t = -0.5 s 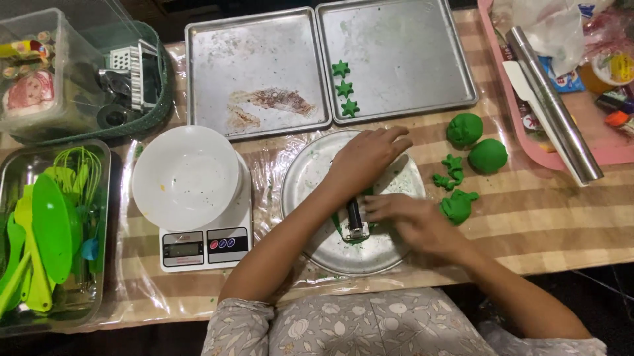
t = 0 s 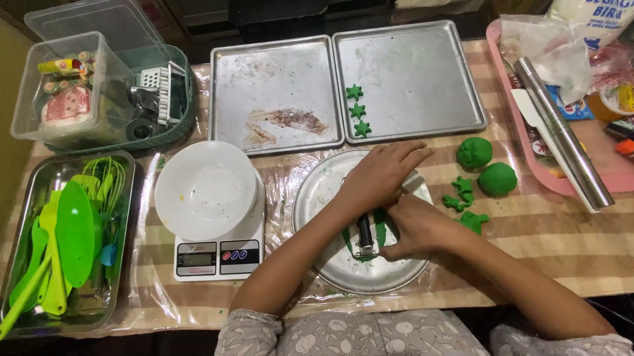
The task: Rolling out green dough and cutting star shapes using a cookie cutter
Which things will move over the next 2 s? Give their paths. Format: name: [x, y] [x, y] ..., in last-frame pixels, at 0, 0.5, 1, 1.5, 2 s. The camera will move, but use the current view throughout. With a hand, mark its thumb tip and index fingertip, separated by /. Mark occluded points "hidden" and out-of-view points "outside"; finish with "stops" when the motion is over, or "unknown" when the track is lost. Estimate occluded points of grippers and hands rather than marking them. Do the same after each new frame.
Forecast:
green dough scrap: [381, 225] [383, 221] [413, 215] [450, 208] [497, 198]
left hand: [400, 180]/[429, 153] [420, 176]/[429, 150] [429, 183]/[428, 148] [429, 181]/[429, 144] [429, 178]/[429, 135]
right hand: [371, 250]/[388, 219] [378, 245]/[386, 211] [380, 217]/[389, 195] [385, 183]/[388, 166] [503, 165]/[491, 198]

